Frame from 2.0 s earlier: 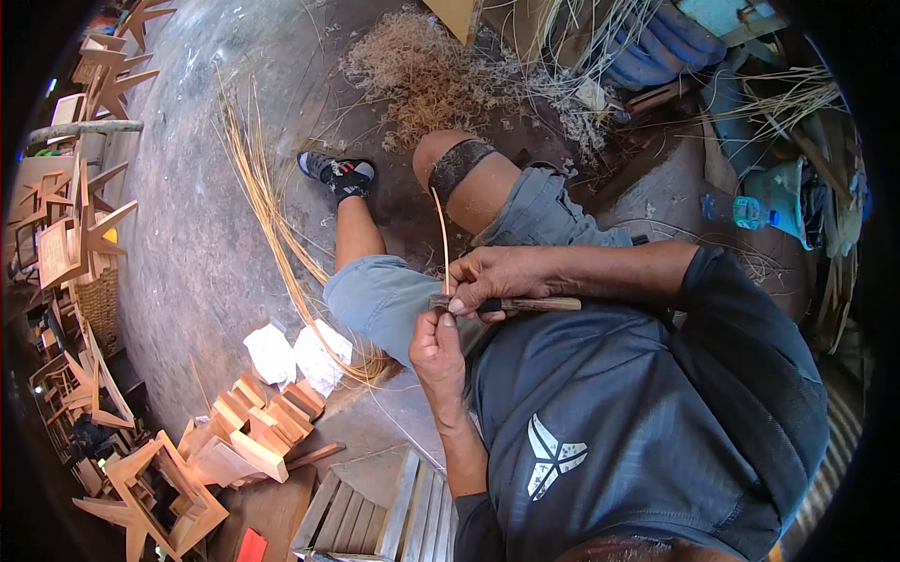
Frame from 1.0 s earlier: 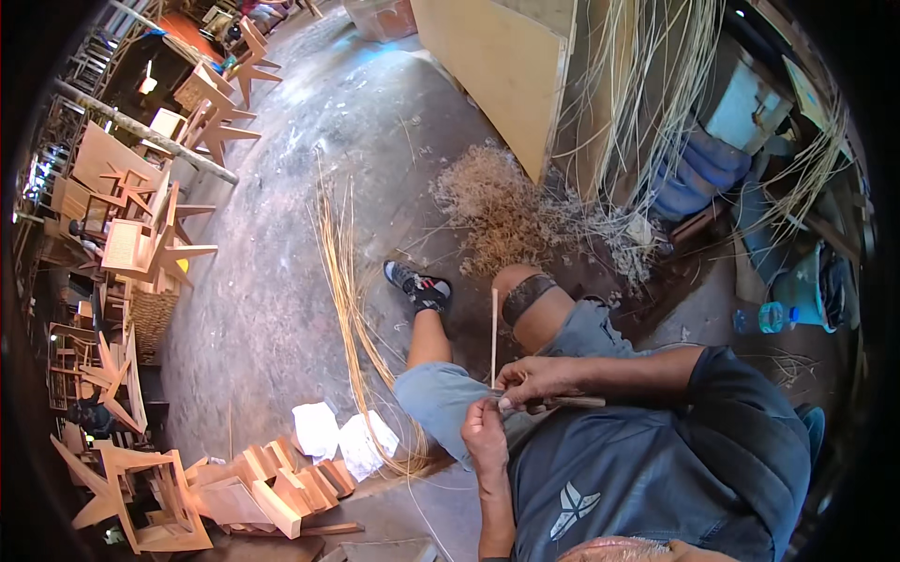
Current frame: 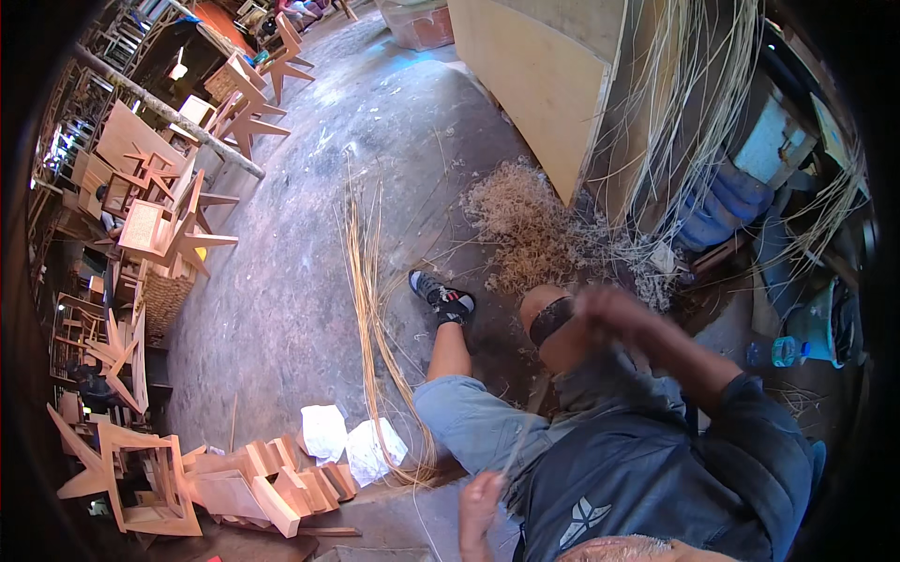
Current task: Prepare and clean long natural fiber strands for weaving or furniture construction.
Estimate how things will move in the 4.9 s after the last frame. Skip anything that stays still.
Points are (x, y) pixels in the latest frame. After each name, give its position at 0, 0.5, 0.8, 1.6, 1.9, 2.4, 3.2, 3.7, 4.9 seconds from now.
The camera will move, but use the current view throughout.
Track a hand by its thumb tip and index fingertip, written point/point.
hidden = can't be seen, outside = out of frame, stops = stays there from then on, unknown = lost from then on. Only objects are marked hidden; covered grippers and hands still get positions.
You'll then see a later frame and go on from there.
wooden-handled knife: (607, 326) (577, 356) (624, 310) (573, 407) (576, 407) (589, 406) (584, 393) (623, 286) (594, 311)
long pale rattan strand: (517, 443) (550, 368) (563, 371) (523, 363) (543, 363) (558, 355) (551, 361) (518, 417) (567, 308)
left hand: (500, 476)/(501, 477) (536, 407)/(540, 405) (546, 417)/(547, 417) (518, 409)/(526, 411) (532, 405)/(539, 410) (540, 410)/(545, 411) (539, 399)/(543, 404) (517, 441)/(519, 444) (566, 325)/(561, 340)
right hand: (578, 300)/(580, 306) (546, 362)/(546, 360) (606, 274)/(604, 285) (540, 413)/(533, 403) (538, 413)/(537, 406) (553, 401)/(551, 398) (551, 391)/(552, 389) (601, 275)/(602, 279) (582, 313)/(585, 307)

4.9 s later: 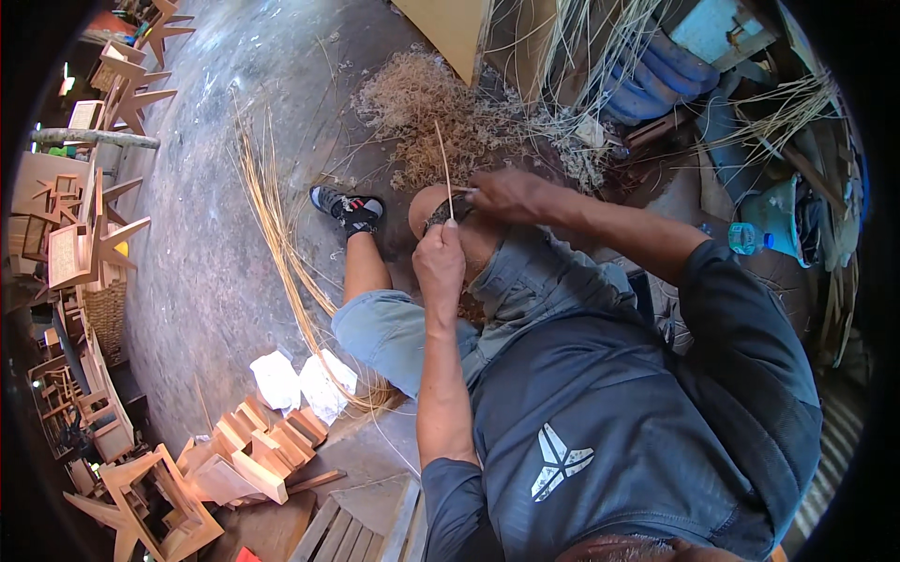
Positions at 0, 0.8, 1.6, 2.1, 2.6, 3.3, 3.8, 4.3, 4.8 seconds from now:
wooden-handled knife: (492, 194) (480, 203) (432, 327) (466, 170) (409, 171) (468, 51) (470, 206) (477, 175) (467, 227)
long pale rattan strand: (449, 197) (435, 227) (251, 335) (392, 172) (346, 263) (349, 214) (433, 248) (427, 248) (433, 258)
left hand: (450, 221)/(450, 241) (433, 253)/(443, 271) (312, 343)/(327, 325) (284, 223)/(270, 216) (342, 393)/(348, 398) (370, 263)/(376, 261) (428, 287)/(435, 304) (430, 296)/(440, 304) (435, 306)/(441, 312)
right hand: (475, 199)/(480, 190) (467, 207)/(472, 201) (372, 275)/(386, 331) (385, 100)/(390, 115) (357, 121)/(369, 137) (439, 61)/(449, 50) (450, 211)/(464, 205) (460, 177)/(470, 172) (451, 234)/(464, 221)

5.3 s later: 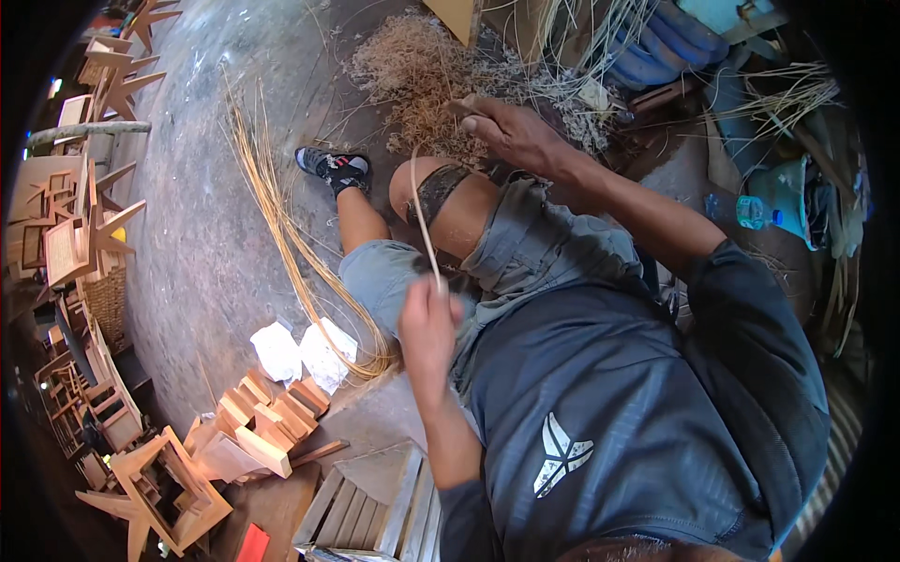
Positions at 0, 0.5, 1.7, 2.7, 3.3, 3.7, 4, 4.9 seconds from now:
wooden-handled knife: (485, 121) (456, 174) (459, 191) (456, 175) (479, 202) (478, 99) (479, 164) (446, 186)
long pale rattan strand: (426, 236) (436, 277) (438, 314) (432, 292) (451, 232) (431, 209) (438, 191) (429, 301)
left hand: (437, 283)/(445, 290) (440, 371)/(444, 377) (453, 448)/(456, 457) (441, 420)/(447, 435) (453, 248)/(461, 250) (433, 245)/(440, 252) (439, 214)/(446, 221) (438, 434)/(444, 437)
right hand: (469, 121)/(471, 122) (439, 171)/(452, 162) (446, 198)/(458, 185) (438, 182)/(447, 165) (439, 187)/(443, 199) (447, 97)/(460, 82) (462, 170)/(475, 157) (434, 195)/(448, 185)

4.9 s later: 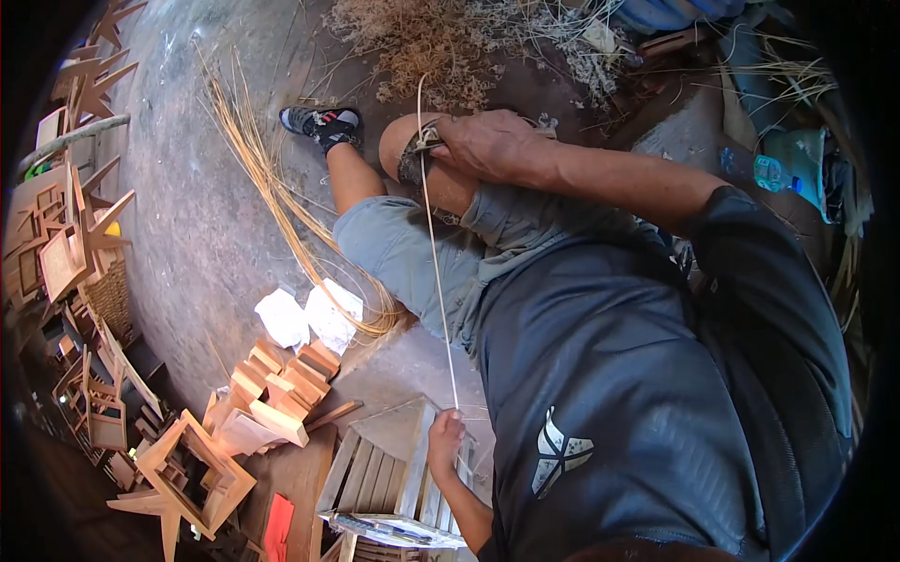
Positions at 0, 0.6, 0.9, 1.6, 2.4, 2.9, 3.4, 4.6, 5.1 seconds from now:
wooden-handled knife: (453, 143) (486, 139) (478, 132) (470, 202) (455, 311) (448, 223) (473, 313) (478, 297) (520, 211)
long pale rattan strand: (437, 274) (449, 179) (446, 237) (450, 274) (399, 327) (392, 325) (407, 325) (409, 269) (447, 263)
left hand: (451, 411)/(457, 412) (452, 195)/(447, 214) (450, 349)/(455, 370) (445, 304)/(462, 303) (411, 359)/(421, 357) (414, 424)/(424, 424) (416, 357)/(427, 357) (417, 300)/(428, 295) (446, 320)/(454, 320)
right hand: (439, 155)/(455, 142) (463, 146)/(476, 130) (457, 140)/(468, 124) (482, 304)/(474, 293) (400, 330)/(418, 321) (391, 225)/(408, 230) (412, 337)/(424, 329) (414, 304)/(422, 295) (455, 213)/(459, 217)

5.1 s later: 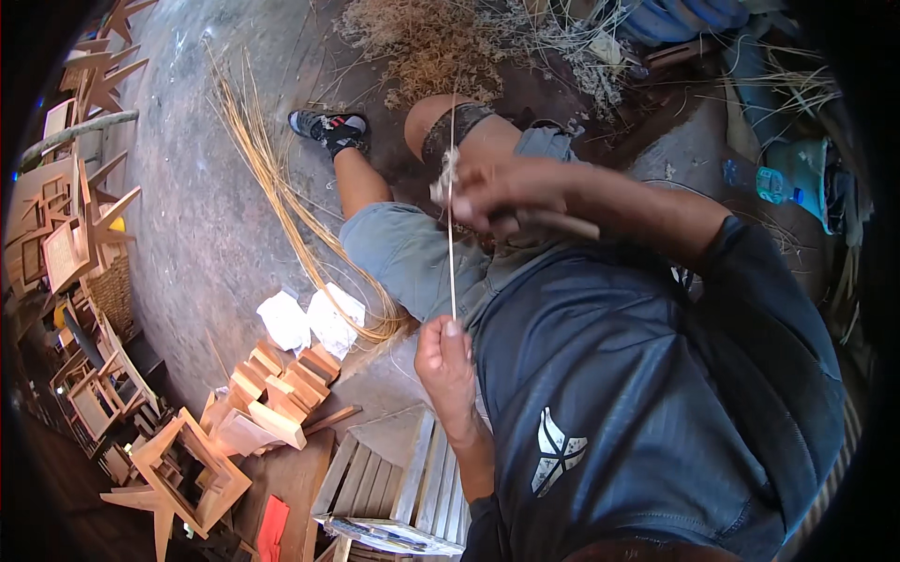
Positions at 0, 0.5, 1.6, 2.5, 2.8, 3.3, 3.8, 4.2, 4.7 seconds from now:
wooden-handled knife: (523, 216) (533, 275) (530, 243) (531, 244) (515, 254) (518, 249) (527, 234) (526, 250) (526, 267)
long pale rattan strand: (451, 267) (469, 245) (469, 273) (467, 285) (460, 272) (459, 215) (466, 257) (446, 266) (453, 236)
left hand: (450, 323)/(457, 322) (468, 290)/(475, 292) (464, 318)/(472, 322) (459, 367)/(463, 367) (448, 363)/(441, 357) (460, 256)/(459, 254) (463, 307)/(466, 308) (445, 320)/(450, 319) (456, 279)/(461, 280)
right hand: (459, 217)/(464, 221) (481, 293)/(477, 285) (473, 236)/(478, 240) (471, 249)/(481, 253) (464, 253)/(469, 254) (462, 245)/(469, 244) (467, 236)/(483, 241) (468, 257)/(455, 244) (469, 285)/(470, 278)

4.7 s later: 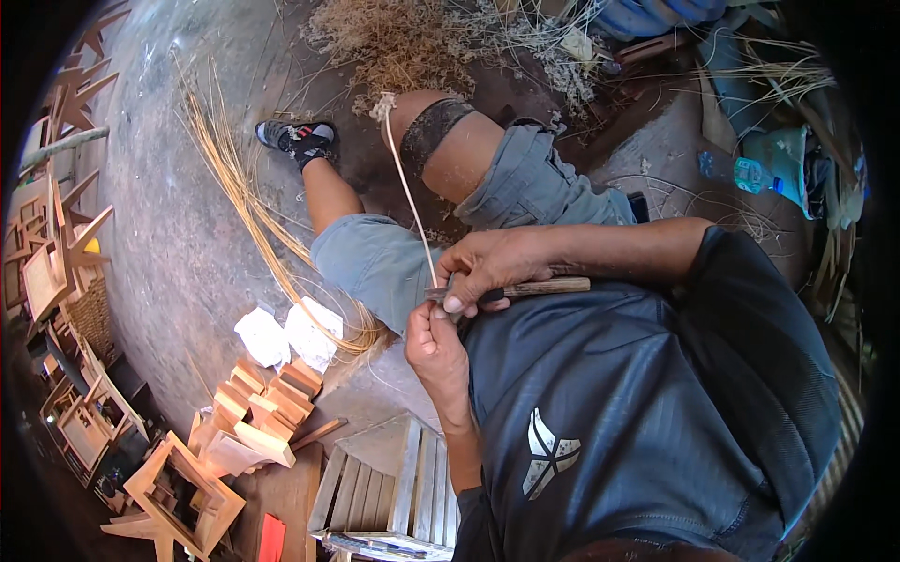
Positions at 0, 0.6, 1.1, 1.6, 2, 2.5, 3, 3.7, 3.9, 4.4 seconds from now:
wooden-handled knife: (512, 291) (514, 251) (495, 218) (542, 212) (538, 137) (623, 100) hidden hidden hidden hidden
long pale rattan strand: (429, 260) (440, 290) (422, 265) (463, 223) (429, 236) (332, 335) (311, 143) (110, 372) (138, 393) hidden
left hand: (435, 306)/(440, 305) (441, 383)/(444, 379) (392, 407)/(377, 394) (455, 267)/(458, 266) (395, 386)/(400, 385) (352, 351)/(354, 344) (324, 261)/(328, 252) (151, 499)/(151, 492) (150, 535)/(152, 531) unknown
right hand: (451, 316)/(450, 305) (437, 260)/(457, 263) (422, 217)/(443, 218) (468, 208)/(475, 214) (456, 118)/(478, 129) (618, 95)/(622, 99) (660, 141)/(668, 135) outside outside unknown

